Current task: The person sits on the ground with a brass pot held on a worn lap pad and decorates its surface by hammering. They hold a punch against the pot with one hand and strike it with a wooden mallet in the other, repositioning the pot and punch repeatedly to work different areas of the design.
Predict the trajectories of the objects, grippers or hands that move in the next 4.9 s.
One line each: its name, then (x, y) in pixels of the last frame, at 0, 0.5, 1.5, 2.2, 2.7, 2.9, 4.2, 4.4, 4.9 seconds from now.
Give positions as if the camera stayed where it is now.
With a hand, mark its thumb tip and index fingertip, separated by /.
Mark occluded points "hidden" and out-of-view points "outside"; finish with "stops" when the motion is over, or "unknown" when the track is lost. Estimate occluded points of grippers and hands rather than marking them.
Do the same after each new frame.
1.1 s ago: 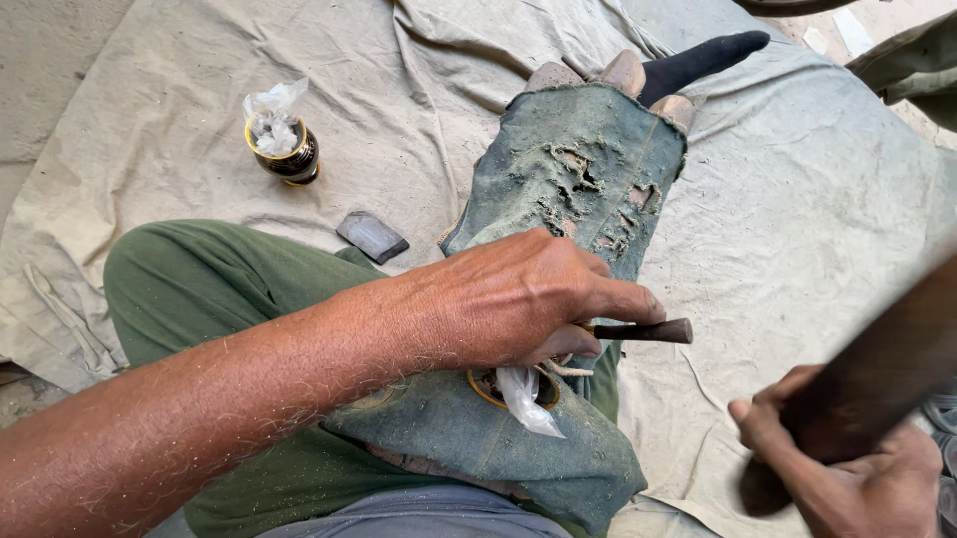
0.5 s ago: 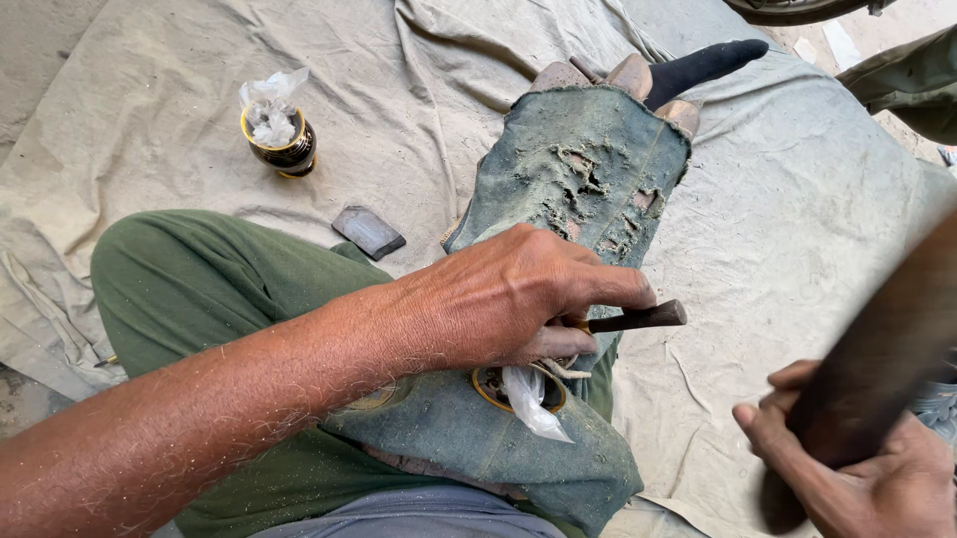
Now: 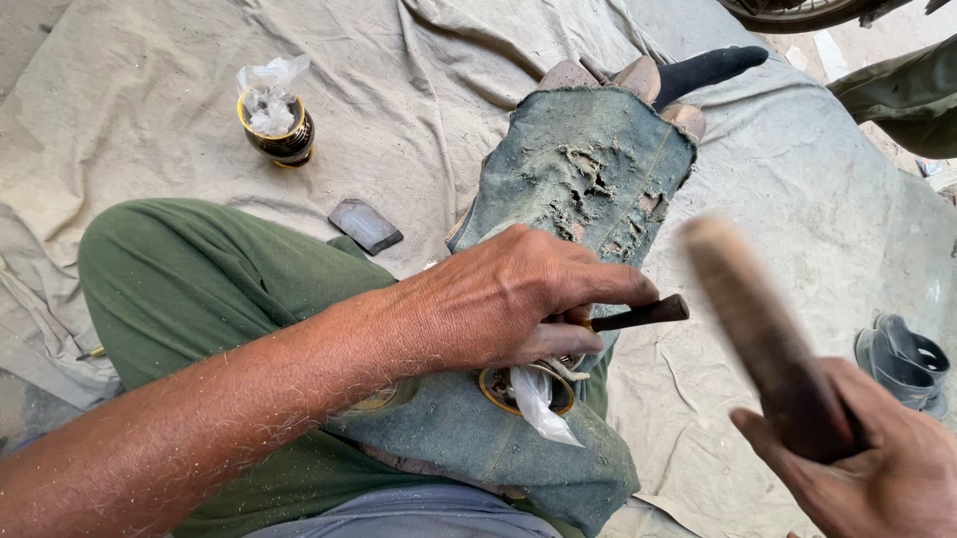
wooden mallet: (766, 344) (895, 302) (835, 249) (889, 187) (654, 264) (899, 146) (760, 373) (738, 409) (680, 433)
dark metal punch: (636, 315) (632, 307) (602, 293) (592, 291) (560, 294) (550, 282) (592, 298) (639, 353) (657, 379)
left hand: (595, 350)/(659, 296) (597, 346)/(648, 284) (579, 339)/(616, 269) (573, 338)/(602, 269) (557, 335)/(571, 279) (544, 333)/(558, 262) (584, 353)/(602, 306) (611, 383)/(651, 355) (632, 367)/(664, 374)
right hand: (737, 421)/(776, 398) (741, 400)/(771, 374) (783, 382)/(806, 334) (786, 361)/(813, 306) (719, 326)/(746, 273) (686, 252)/(743, 197) (688, 427)/(720, 369) (641, 463)/(677, 426) (609, 474)/(638, 453)

